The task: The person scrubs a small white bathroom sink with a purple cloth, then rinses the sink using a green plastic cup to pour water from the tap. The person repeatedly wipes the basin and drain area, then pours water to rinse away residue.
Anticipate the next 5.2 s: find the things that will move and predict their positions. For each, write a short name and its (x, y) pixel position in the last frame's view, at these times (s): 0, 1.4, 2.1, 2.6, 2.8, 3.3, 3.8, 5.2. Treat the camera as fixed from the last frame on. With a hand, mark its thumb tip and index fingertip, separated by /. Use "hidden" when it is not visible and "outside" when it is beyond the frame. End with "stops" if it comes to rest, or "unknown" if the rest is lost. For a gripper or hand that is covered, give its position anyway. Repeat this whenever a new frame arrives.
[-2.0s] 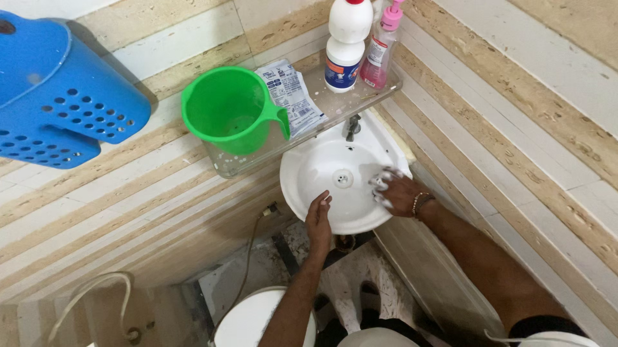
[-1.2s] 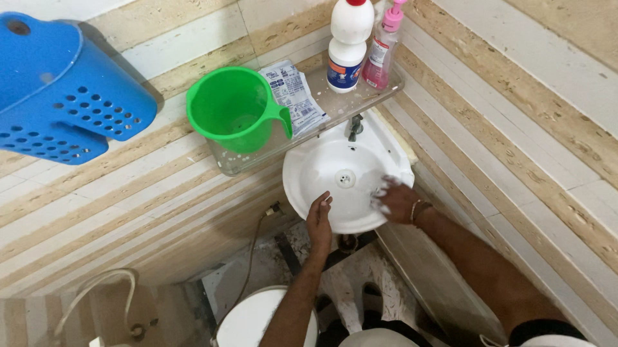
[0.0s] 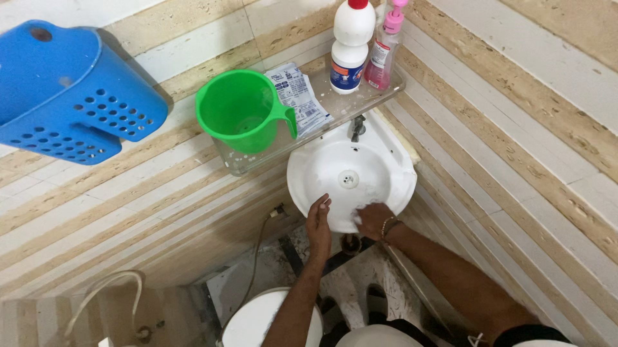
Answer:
purple soapy cloth: (357, 216) hidden (365, 205) (351, 215) (370, 205) (352, 213) (386, 192) (385, 202)
right hand: (357, 224)/(365, 223) (371, 180)/(371, 181) (360, 211)/(374, 216) (348, 222)/(350, 214) (363, 213)/(370, 214) (353, 221)/(356, 217) (377, 206)/(373, 192) (379, 213)/(380, 204)

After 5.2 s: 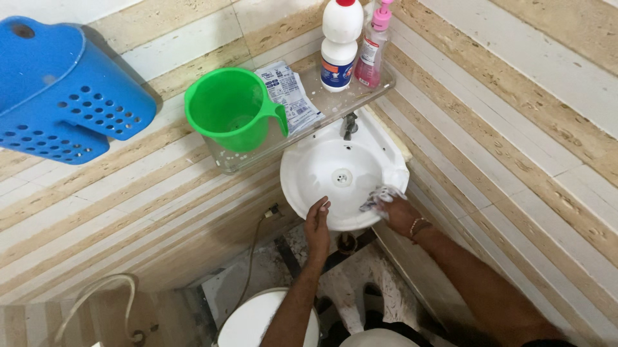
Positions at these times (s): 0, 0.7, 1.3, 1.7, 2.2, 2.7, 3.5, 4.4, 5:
purple soapy cloth: (380, 199) (386, 185) (390, 175) (386, 164) (388, 165) (375, 153) (380, 156) (365, 142) (378, 154)
left hand: (322, 207)/(326, 198) (324, 207)/(327, 199) (327, 203)/(331, 194) (325, 198)/(328, 190) (329, 191)/(334, 182) (333, 189)/(337, 181) (323, 188)/(329, 181) (329, 181)/(332, 173) (332, 180)/(337, 172)
right hand: (375, 210)/(376, 201) (385, 202)/(387, 186) (386, 190)/(386, 182) (384, 178)/(381, 171) (384, 177)/(384, 165) (372, 166)/(372, 158) (377, 169)/(377, 158) (369, 158)/(368, 152) (380, 166)/(380, 166)

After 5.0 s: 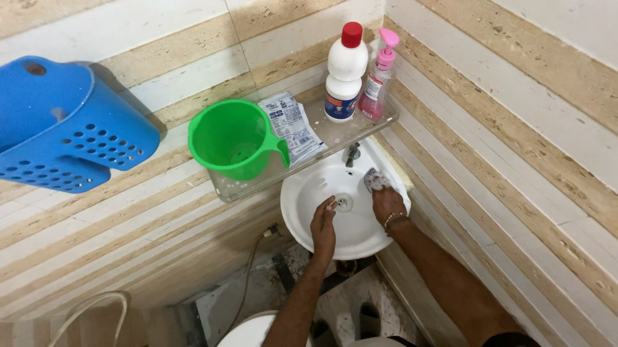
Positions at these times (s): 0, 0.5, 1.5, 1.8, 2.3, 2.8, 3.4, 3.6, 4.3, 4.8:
purple soapy cloth: (376, 180) (370, 173) (362, 170) (372, 176) (370, 174) (362, 167) (366, 173) (370, 178) (383, 188) (388, 202)
left hand: (329, 207)/(334, 199) (326, 202)/(331, 193) (325, 196)/(329, 188) (325, 200)/(330, 192) (326, 198)/(330, 190) (324, 193)/(327, 184) (328, 195)/(331, 187) (328, 199)/(332, 191) (334, 211)/(339, 203) (333, 216)/(338, 208)
right hand: (378, 193)/(378, 192) (372, 188)/(372, 188) (367, 183)/(365, 179) (376, 190)/(375, 189) (375, 192)/(373, 187) (367, 182)/(366, 178) (372, 188)/(368, 184) (375, 194)/(373, 192) (386, 205)/(384, 201) (392, 222)/(389, 216)

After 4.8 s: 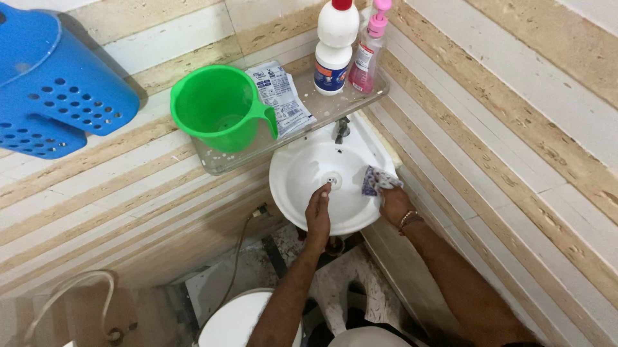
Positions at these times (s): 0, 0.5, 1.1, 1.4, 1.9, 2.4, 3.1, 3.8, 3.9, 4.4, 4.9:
purple soapy cloth: (380, 181) (375, 199) (376, 195) (365, 209) (343, 220) (324, 220) (307, 214) (309, 209) (305, 208) (292, 194) (289, 191)
left hand: (324, 194)/(329, 185) (320, 196)/(325, 188) (317, 201)/(322, 194) (309, 206)/(316, 198) (291, 214)/(299, 203) (283, 216)/(291, 205) (274, 214)/(283, 202) (265, 213)/(273, 202) (264, 212)/(271, 201) (263, 207)/(272, 197) (261, 204)/(270, 195)
right hand: (383, 201)/(380, 195) (376, 215)/(370, 200) (369, 212)/(369, 199) (361, 225)/(355, 210) (337, 237)/(336, 218) (331, 235)/(329, 223) (310, 235)/(309, 212) (313, 222)/(310, 212) (307, 215)/(306, 208) (299, 210)/(291, 195) (295, 210)/(292, 194)

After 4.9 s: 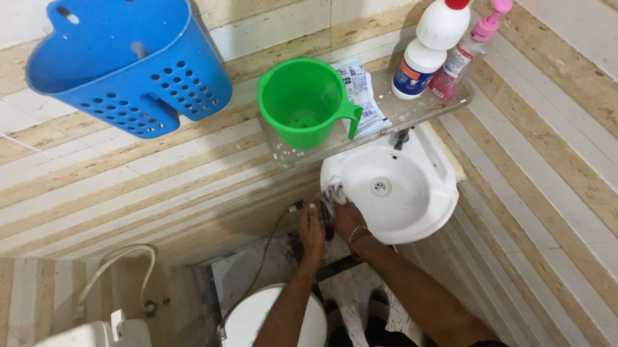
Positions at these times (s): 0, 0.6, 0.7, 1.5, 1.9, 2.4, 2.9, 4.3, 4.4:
purple soapy cloth: (334, 194) (335, 180) (334, 178) (336, 184) (339, 183) (351, 204) (362, 220) (383, 213) (386, 212)
left hand: (311, 204)/(319, 195) (313, 203)/(320, 194) (313, 203)/(319, 193) (315, 201)/(321, 191) (319, 203)/(327, 193) (320, 198)/(326, 187) (329, 204)/(335, 194) (343, 206)/(349, 196) (345, 204)/(351, 195)
right hand: (338, 214)/(336, 197) (335, 200)/(326, 178) (336, 197)/(325, 176) (333, 204)/(330, 184) (327, 198)/(338, 191) (342, 214)/(338, 203) (360, 233)/(348, 221) (367, 222)/(382, 232) (367, 222)/(385, 229)

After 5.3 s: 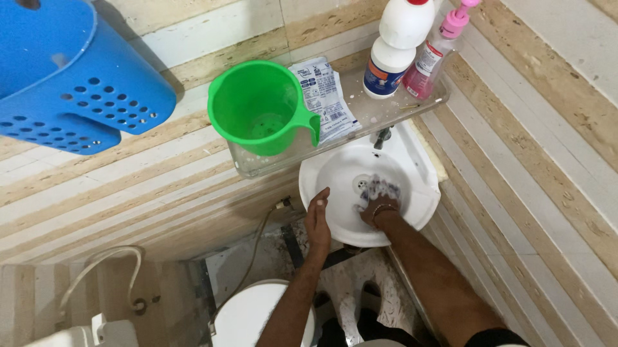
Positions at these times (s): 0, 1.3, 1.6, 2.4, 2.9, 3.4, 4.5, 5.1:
purple soapy cloth: (380, 191) (350, 183) (367, 182) (369, 216) (349, 224) (393, 198) (383, 166) (366, 212)
right hand: (355, 206)/(370, 182) (332, 200)/(341, 176) (346, 200)/(360, 178) (364, 227)/(360, 218) (353, 233)/(355, 229) (377, 213)/(394, 208) (383, 186)/(383, 170) (376, 220)/(377, 218)

